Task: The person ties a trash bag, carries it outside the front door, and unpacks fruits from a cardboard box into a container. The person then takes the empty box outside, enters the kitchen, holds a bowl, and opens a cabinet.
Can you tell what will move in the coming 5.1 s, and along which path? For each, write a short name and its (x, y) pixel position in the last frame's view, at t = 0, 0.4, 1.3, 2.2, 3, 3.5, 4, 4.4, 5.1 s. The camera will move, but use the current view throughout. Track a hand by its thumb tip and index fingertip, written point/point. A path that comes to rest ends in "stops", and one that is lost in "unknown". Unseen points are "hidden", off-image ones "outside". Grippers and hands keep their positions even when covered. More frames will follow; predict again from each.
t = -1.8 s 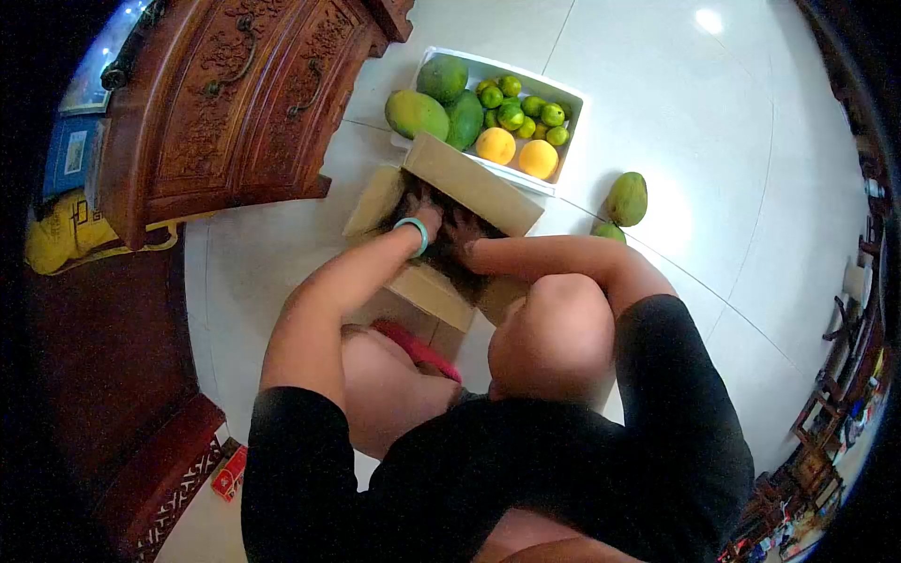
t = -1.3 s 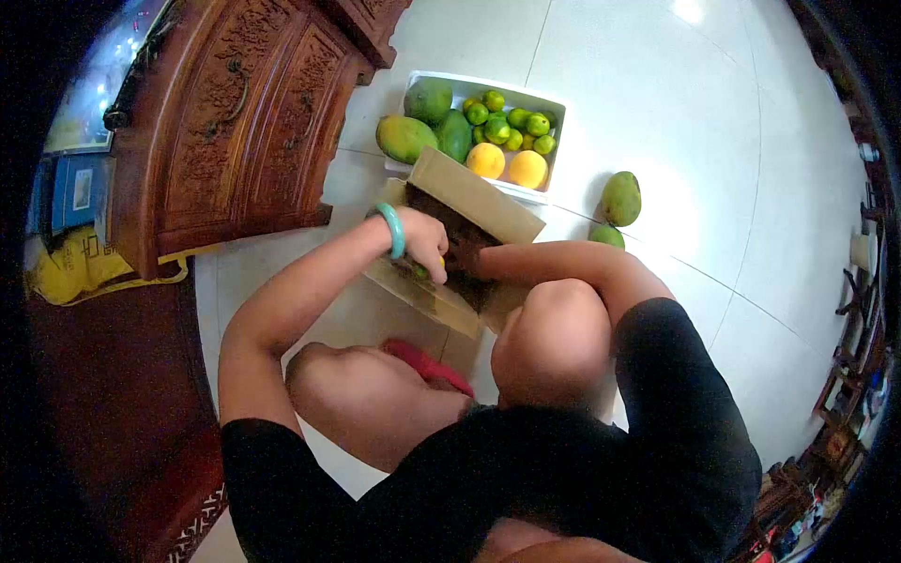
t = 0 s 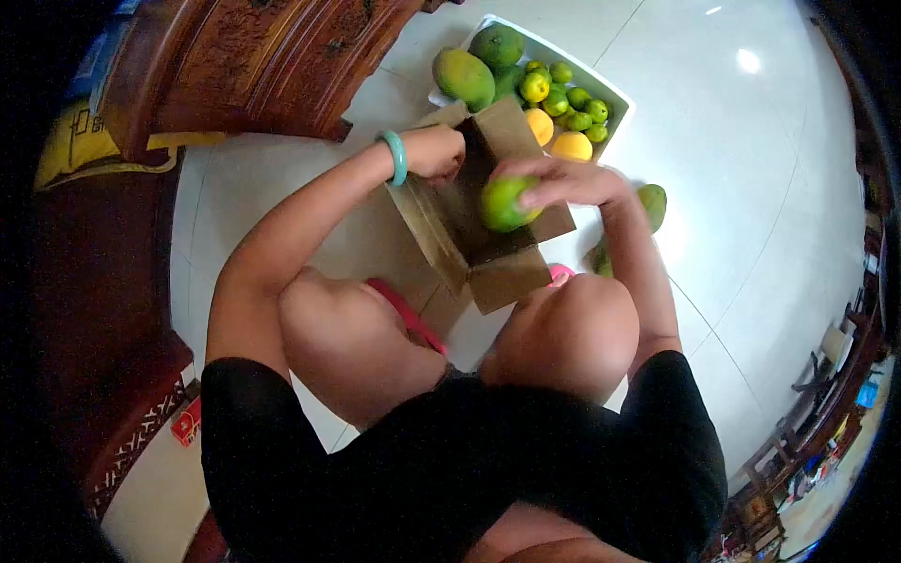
brown cardboard box: (481, 204) (481, 204) (481, 204) (460, 277) (441, 325) (516, 312) (544, 300) (546, 300) (553, 287)
white foam fruit container: (536, 96) (536, 96) (536, 96) (541, 119) (510, 114) (500, 108) stops
dark green mango: (605, 263) (605, 263) (605, 263) (605, 263) (605, 263) (605, 263) (713, 301) (573, 304) (568, 310)
small green citrus fruits: (508, 203) (593, 109) (610, 109) (610, 109) hidden hidden hidden hidden hidden
small green citrus fruits: (441, 179) (474, 198) (573, 115) (576, 125) hidden hidden hidden hidden hidden
left hand: (451, 166)/(445, 173) (470, 194)/(467, 185) (581, 121)/(580, 104) (398, 225)/(403, 200) (356, 321)/(349, 298) (420, 316)/(417, 294) (453, 298)/(457, 284) (466, 300)/(467, 285) (463, 299)/(465, 287)
right hand: (520, 204)/(496, 187) (585, 110)/(602, 92) (590, 157)/(611, 148) (616, 147)/(616, 118) (557, 142)/(600, 121) (653, 285)/(699, 280) (695, 308)/(738, 287) (594, 358)/(601, 306) (667, 253)/(665, 236)

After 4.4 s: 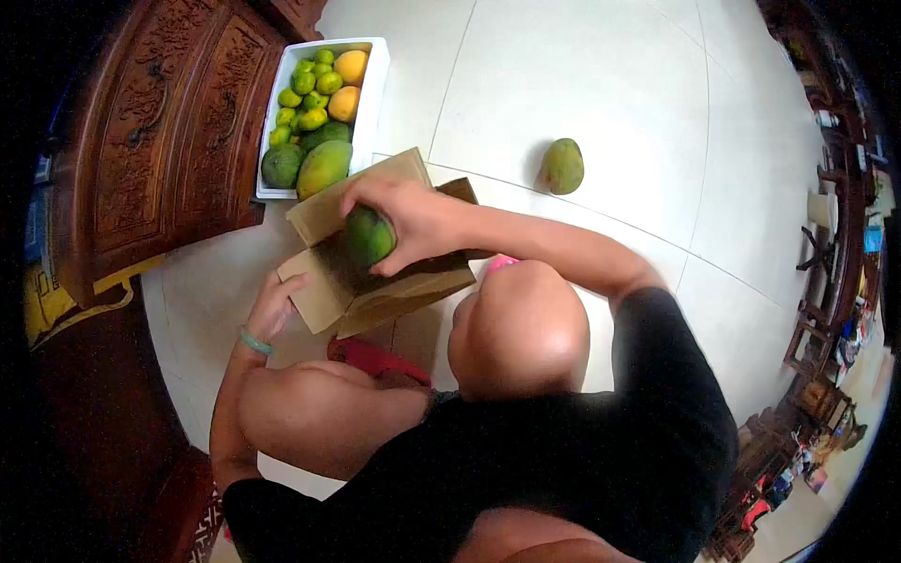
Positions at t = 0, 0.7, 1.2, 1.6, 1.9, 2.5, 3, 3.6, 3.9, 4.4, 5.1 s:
brown cardboard box: (377, 249) (393, 239) (392, 243) stops
dark green mango: (369, 234) (380, 250) stops
blemished yellow-green mango: (562, 166) (562, 166) (552, 155) (387, 245) (433, 237) stops
right hand: (386, 268)/(351, 214) (434, 144)/(429, 132) (543, 158)/(558, 134) (418, 200)/(392, 177) (508, 164)/(536, 145) (576, 129)/(581, 130) (533, 111)/(529, 116) (435, 145)/(424, 137) (547, 120)/(550, 99) (506, 117)/(507, 118) (529, 129)/(528, 112)

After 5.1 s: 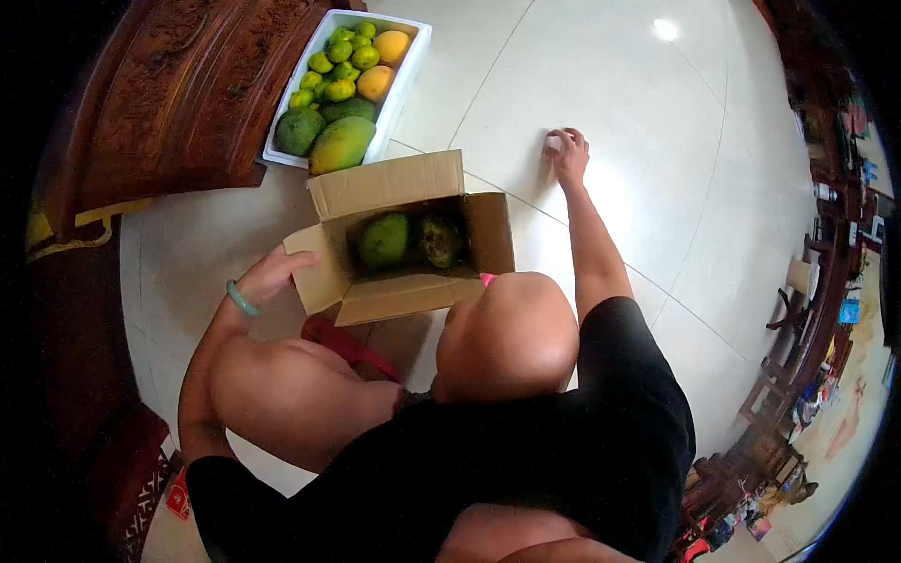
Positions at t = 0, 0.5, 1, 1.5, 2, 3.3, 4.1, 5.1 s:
left hand: (315, 256)/(325, 244) (315, 256)/(324, 245) (316, 255)/(325, 242) (323, 262)/(329, 265) (335, 263)/(328, 271) unknown
right hand: (549, 151)/(552, 135) (557, 144)/(553, 147) (427, 220)/(418, 213) (447, 215)/(430, 178) (470, 239)/(490, 241) unknown

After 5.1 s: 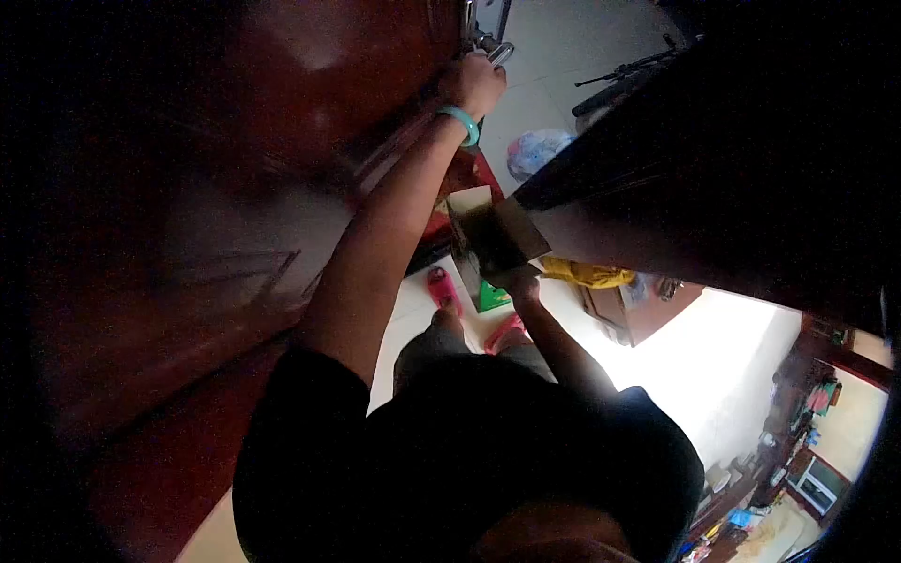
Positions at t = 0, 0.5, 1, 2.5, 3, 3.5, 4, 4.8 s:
brown cardboard box: (493, 242) (483, 151) (527, 100) hidden hidden hidden hidden hidden
dark red front door: (253, 197) (239, 133) (327, 121) outside (512, 313) (658, 348) (709, 389) (709, 389)
left hand: (501, 73)/(488, 73) (431, 23)/(417, 31) (416, 74)/(406, 82) (513, 78)/(507, 49) (558, 165)/(542, 130) (519, 110)/(502, 103) (473, 144)/(455, 135) (806, 400)/(810, 392)
right hand: (513, 275)/(511, 273) (478, 165)/(481, 165) (509, 110)/(507, 114) (505, 403)/(497, 402) (562, 482)/(564, 480) (615, 459)/(613, 455) (697, 430)/(692, 431) unknown

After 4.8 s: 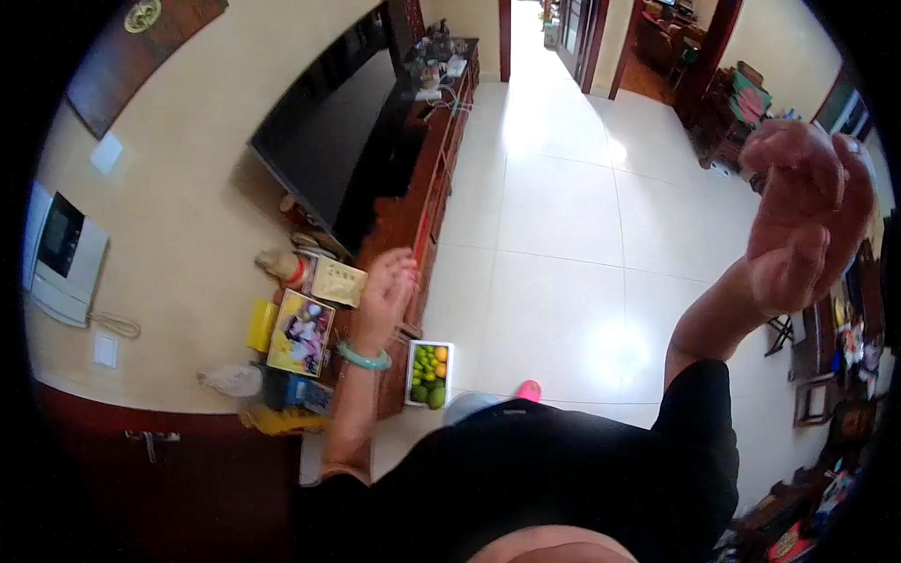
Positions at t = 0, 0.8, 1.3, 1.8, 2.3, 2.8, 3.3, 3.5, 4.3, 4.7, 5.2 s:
left hand: (407, 289)/(407, 268) outside outside outside (546, 23)/(547, 23) (524, 22)/(520, 24) outside/(536, 0) outside outside outside outside
right hand: (803, 252)/(820, 114) (663, 67)/(665, 63) (642, 26)/(641, 25) (604, 15)/(601, 17) (582, 3)/(581, 4) outside outside outside outside outside outside

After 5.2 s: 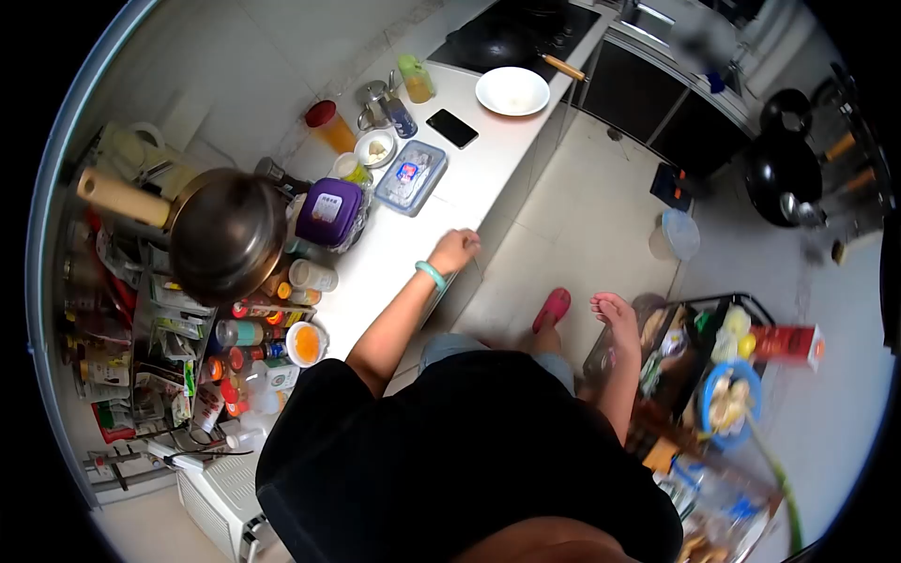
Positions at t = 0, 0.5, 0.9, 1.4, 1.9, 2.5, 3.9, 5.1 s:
white bowl with orange outside: (511, 91) (511, 91) (511, 90) (512, 98) (537, 108) (538, 191) (431, 264) (537, 266)
gray cabinet door: (448, 307) hidden hidden hidden (430, 315) (451, 321) (483, 400) (486, 398)
left hand: (475, 251)/(473, 241) (440, 196)/(413, 187) (430, 218)/(408, 232) (477, 250)/(475, 249) (467, 263)/(465, 257) (474, 279)/(474, 285) (523, 417)/(514, 419) (504, 366)/(489, 369)
right hand: (600, 301)/(594, 296) (599, 150)/(595, 155) (541, 110)/(540, 119) (535, 106)/(531, 105) (558, 96)/(551, 100) (543, 170)/(536, 173) (456, 267)/(455, 273) (539, 245)/(543, 245)

